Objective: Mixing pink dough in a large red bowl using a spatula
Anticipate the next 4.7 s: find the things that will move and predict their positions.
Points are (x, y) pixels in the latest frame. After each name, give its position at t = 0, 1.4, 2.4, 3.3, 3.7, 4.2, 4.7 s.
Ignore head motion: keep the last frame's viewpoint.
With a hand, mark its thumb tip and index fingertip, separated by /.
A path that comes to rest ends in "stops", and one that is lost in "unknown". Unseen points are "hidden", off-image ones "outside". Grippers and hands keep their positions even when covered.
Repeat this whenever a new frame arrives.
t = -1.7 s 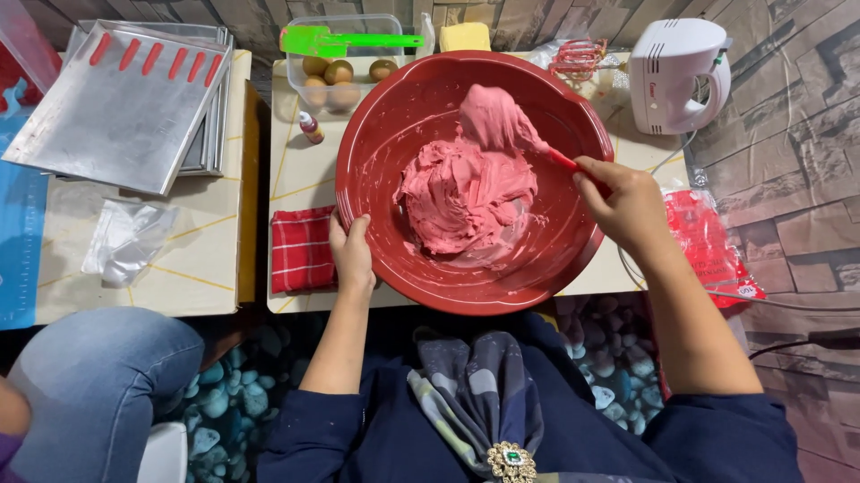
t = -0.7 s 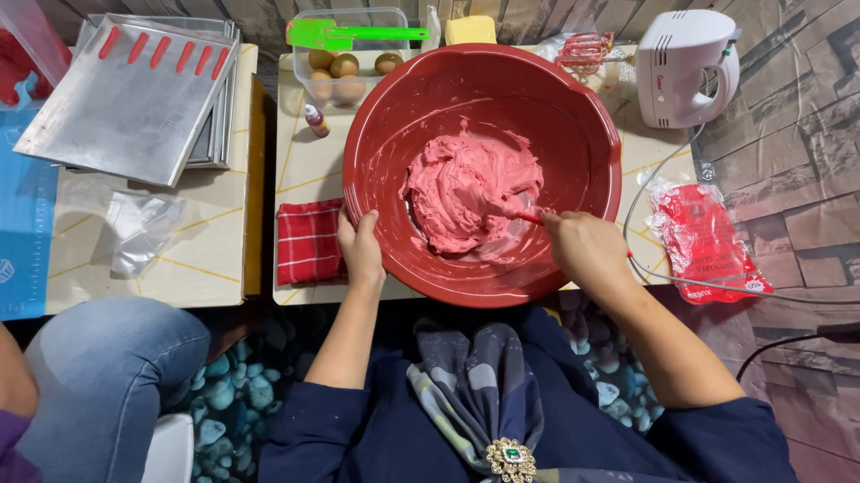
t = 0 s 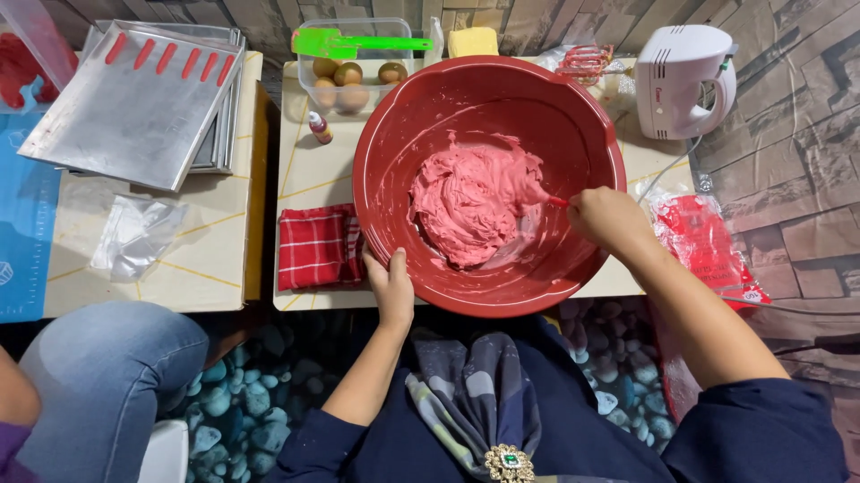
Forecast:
red-handled spatula: (544, 197) (543, 209) (564, 153) (538, 193) (561, 233) (531, 210) (541, 224)
right hand: (576, 213)/(583, 221) (609, 228)/(594, 224) (596, 191)/(593, 178) (588, 219)/(576, 208) (603, 257)/(600, 260) (559, 220)/(557, 214) (582, 240)/(584, 243)

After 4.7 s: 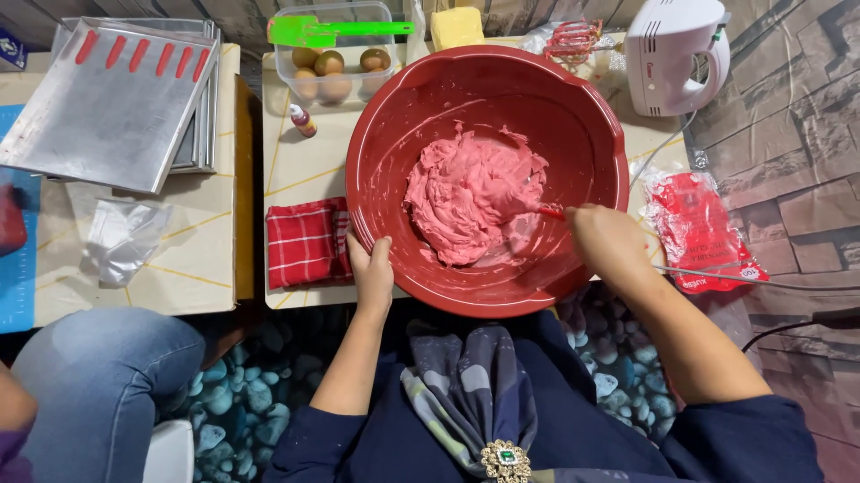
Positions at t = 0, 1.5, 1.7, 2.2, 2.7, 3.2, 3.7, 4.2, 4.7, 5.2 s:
red-handled spatula: (533, 208) (524, 214) (547, 186) (528, 177) (533, 151) (518, 189) (560, 196) (521, 162) (532, 186) (529, 239)
right hand: (576, 223)/(578, 226) (583, 238)/(561, 222) (605, 223)/(594, 209) (546, 195)/(542, 192) (563, 194)/(564, 176) (550, 218)/(541, 205) (600, 225)/(603, 230) (552, 188)/(551, 176) (579, 214)/(570, 202) (566, 253)/(572, 252)

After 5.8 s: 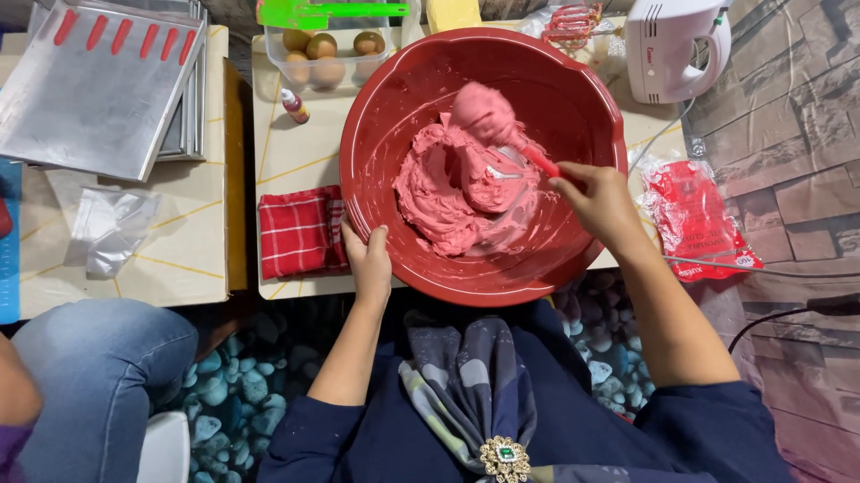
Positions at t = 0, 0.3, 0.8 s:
red-handled spatula: (521, 145) (507, 199) (506, 184)
right hand: (553, 183)/(555, 164) (543, 219)/(529, 206) (559, 215)/(546, 201)

